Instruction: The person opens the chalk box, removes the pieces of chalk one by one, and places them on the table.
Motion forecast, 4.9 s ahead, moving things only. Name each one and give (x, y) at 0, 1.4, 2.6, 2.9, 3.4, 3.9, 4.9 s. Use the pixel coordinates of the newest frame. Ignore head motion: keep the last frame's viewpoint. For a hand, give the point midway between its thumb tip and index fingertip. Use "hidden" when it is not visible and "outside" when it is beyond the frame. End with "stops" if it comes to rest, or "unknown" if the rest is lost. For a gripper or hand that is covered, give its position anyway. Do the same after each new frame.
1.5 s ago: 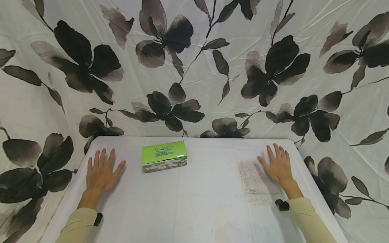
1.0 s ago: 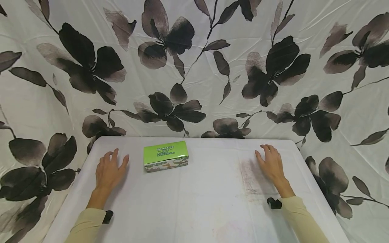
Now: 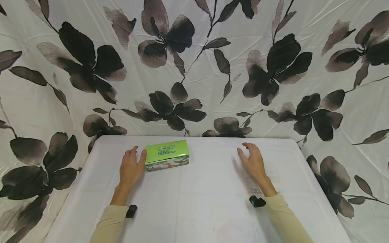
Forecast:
green cardboard chalk box: (167, 155) (178, 156) (190, 158) (192, 161) (193, 165) (195, 169) (194, 173)
left hand: (136, 148) (152, 149) (167, 151) (168, 153) (169, 157) (170, 162) (176, 171)
right hand: (234, 146) (209, 148) (203, 148) (204, 151) (206, 155) (208, 160) (196, 168)

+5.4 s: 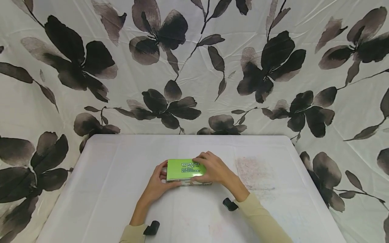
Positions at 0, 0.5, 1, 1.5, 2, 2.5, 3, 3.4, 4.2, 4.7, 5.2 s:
right hand: (187, 170) (187, 168) (190, 164) (206, 159) (207, 155) (205, 151) (204, 156) (206, 155) (203, 169) (203, 171) (211, 171)

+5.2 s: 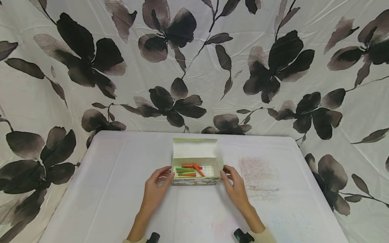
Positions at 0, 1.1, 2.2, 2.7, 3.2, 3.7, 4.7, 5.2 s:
orange chalk stick: (199, 170) (199, 170) (199, 170) (199, 170) (199, 170) (198, 169) (203, 160) (218, 152)
left hand: (168, 170) (166, 178) (164, 162) (168, 162) stops
right hand: (215, 169) (213, 177) (212, 179) (205, 173) (195, 164) (192, 167) (198, 161) (212, 152)

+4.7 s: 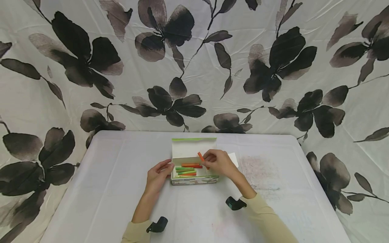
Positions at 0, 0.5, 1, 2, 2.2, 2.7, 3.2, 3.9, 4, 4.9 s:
orange chalk stick: (203, 160) (218, 152) (235, 149) (246, 167) stops
right hand: (197, 161) (211, 152) (228, 149) (240, 166) (240, 167) (241, 161) (238, 151) (215, 150) (210, 153) (189, 171)

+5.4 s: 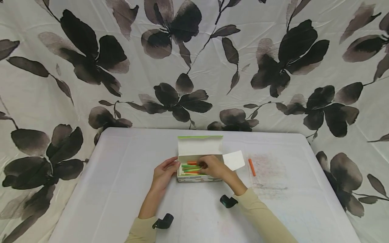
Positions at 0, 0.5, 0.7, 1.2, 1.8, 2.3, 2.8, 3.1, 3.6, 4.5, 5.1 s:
olive green chalk stick: (192, 169) (193, 166) (193, 166) (198, 161) (213, 150) (233, 143) (253, 141) (259, 144) (260, 156) (258, 163) (258, 164)
right hand: (192, 168) (190, 166) (190, 166) (197, 163) (210, 155) (230, 148) (248, 147) (254, 149) (254, 159) (254, 162) (244, 148)

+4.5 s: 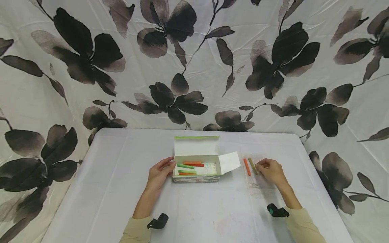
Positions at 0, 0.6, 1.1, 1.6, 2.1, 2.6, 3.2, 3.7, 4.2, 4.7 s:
bright green chalk stick: (187, 171) (187, 171) (187, 171) (187, 171) (187, 171) (187, 170) (188, 170) (197, 165) (207, 154) (225, 146)
right hand: (250, 165) (239, 150) (220, 147) (204, 156) (191, 166) (185, 170) (187, 172) (194, 166) (204, 159) (221, 151)

